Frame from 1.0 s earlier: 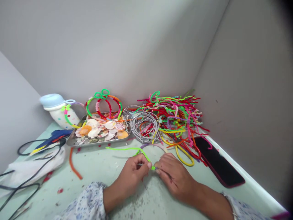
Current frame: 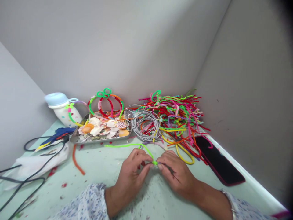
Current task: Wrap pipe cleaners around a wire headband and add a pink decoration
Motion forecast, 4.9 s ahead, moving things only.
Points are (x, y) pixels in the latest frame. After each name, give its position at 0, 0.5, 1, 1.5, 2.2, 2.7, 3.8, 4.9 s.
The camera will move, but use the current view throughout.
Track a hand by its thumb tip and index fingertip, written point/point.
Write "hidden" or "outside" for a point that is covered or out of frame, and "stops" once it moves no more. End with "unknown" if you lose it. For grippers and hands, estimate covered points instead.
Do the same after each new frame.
left hand: (150, 164)/(153, 164) (150, 163)/(154, 161) (150, 164)/(154, 162) (150, 163)/(154, 163) (150, 163)/(152, 165) (150, 163)/(153, 166) (151, 164)/(152, 170) (151, 165)/(154, 171)

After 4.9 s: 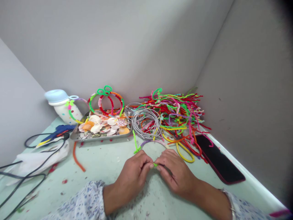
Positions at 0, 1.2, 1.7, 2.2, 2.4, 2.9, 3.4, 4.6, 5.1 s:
lime green pipe cleaner: (137, 147) (136, 168) (133, 192) (131, 196) (131, 199) (131, 195) (131, 183) (133, 162) (137, 150)
left hand: (151, 163)/(154, 169) (149, 164)/(158, 161) (151, 165)/(157, 165) (150, 166)/(156, 167) (152, 168)/(156, 168) (154, 167)/(156, 167) (155, 167)/(157, 167) (155, 167)/(155, 168) (156, 167)/(152, 171)
right hand: (160, 167)/(155, 166) (167, 157)/(163, 158) (164, 168)/(160, 170) (163, 170)/(159, 173) (163, 169)/(159, 172) (163, 170)/(158, 172) stops

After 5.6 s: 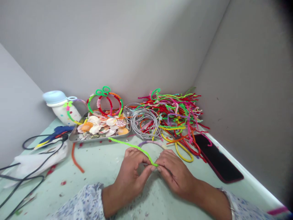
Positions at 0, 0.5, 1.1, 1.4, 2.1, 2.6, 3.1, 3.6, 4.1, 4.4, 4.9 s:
lime green pipe cleaner: (136, 147) (139, 146) (141, 145) (143, 147) (144, 142) (144, 143) (141, 148) (141, 149) (139, 148) stops
left hand: (154, 166)/(151, 168) (152, 166)/(150, 172) (152, 163)/(150, 170) (152, 163)/(149, 171) (149, 164)/(154, 164) (150, 162)/(157, 162) (151, 163)/(155, 164) (151, 163)/(154, 163) (151, 165)/(153, 168) stops

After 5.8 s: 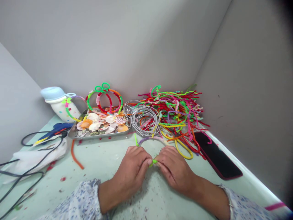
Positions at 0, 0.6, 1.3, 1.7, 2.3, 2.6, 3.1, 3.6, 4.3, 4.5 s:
lime green pipe cleaner: (137, 144) (141, 153) (147, 152) (138, 167) (133, 179) (133, 179) (132, 187) (131, 181) (131, 163) (131, 159)
left hand: (151, 160)/(153, 166) (145, 157)/(149, 153) (150, 158)/(153, 155) (147, 161)/(156, 159) (148, 159)/(152, 158) (149, 159)/(152, 160) (150, 162)/(152, 160) (150, 163)/(152, 162) (152, 162)/(151, 165) (152, 163)/(151, 166)
right hand: (159, 163)/(155, 165) (162, 159)/(159, 160) (167, 153)/(164, 153) (165, 155)/(162, 155) (161, 163)/(158, 165) (160, 164)/(157, 165) stops

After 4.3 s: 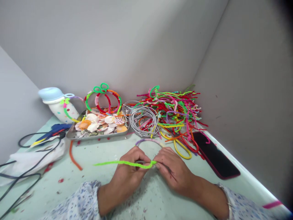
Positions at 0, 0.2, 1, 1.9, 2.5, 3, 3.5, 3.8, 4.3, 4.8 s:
lime green pipe cleaner: (130, 163) (130, 159) (134, 152) (137, 145) (139, 147) (139, 145) (140, 148) (141, 142) (141, 144) (139, 146)
left hand: (151, 163)/(150, 165) (151, 163)/(149, 166) (155, 165)/(149, 166) (151, 160)/(149, 165) (151, 159)/(147, 168) (151, 159)/(147, 169) (153, 162)/(148, 168) (151, 163)/(149, 162) (151, 163)/(154, 162) (151, 163)/(155, 159)

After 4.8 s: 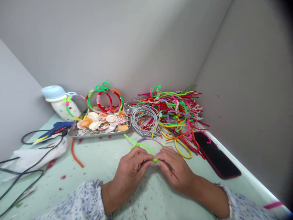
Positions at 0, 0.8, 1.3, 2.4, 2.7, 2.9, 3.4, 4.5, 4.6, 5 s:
lime green pipe cleaner: (140, 145) (138, 144) (138, 144) (138, 145) (139, 146) (139, 146) (139, 146) (150, 150) (149, 151) (143, 157)
left hand: (152, 161)/(156, 158) (150, 159)/(154, 160) (149, 158)/(152, 163) (149, 158)/(151, 165) (150, 157)/(151, 164) (149, 157)/(150, 165) (151, 159)/(151, 167) (155, 161)/(156, 164) (154, 158)/(155, 160) (147, 159)/(154, 155)
right hand: (159, 163)/(155, 163) (159, 162)/(155, 162) (159, 162)/(155, 163) (159, 163)/(155, 163) (159, 161)/(155, 163) (158, 162)/(154, 164) (158, 164)/(155, 164) (168, 153)/(164, 152) stops

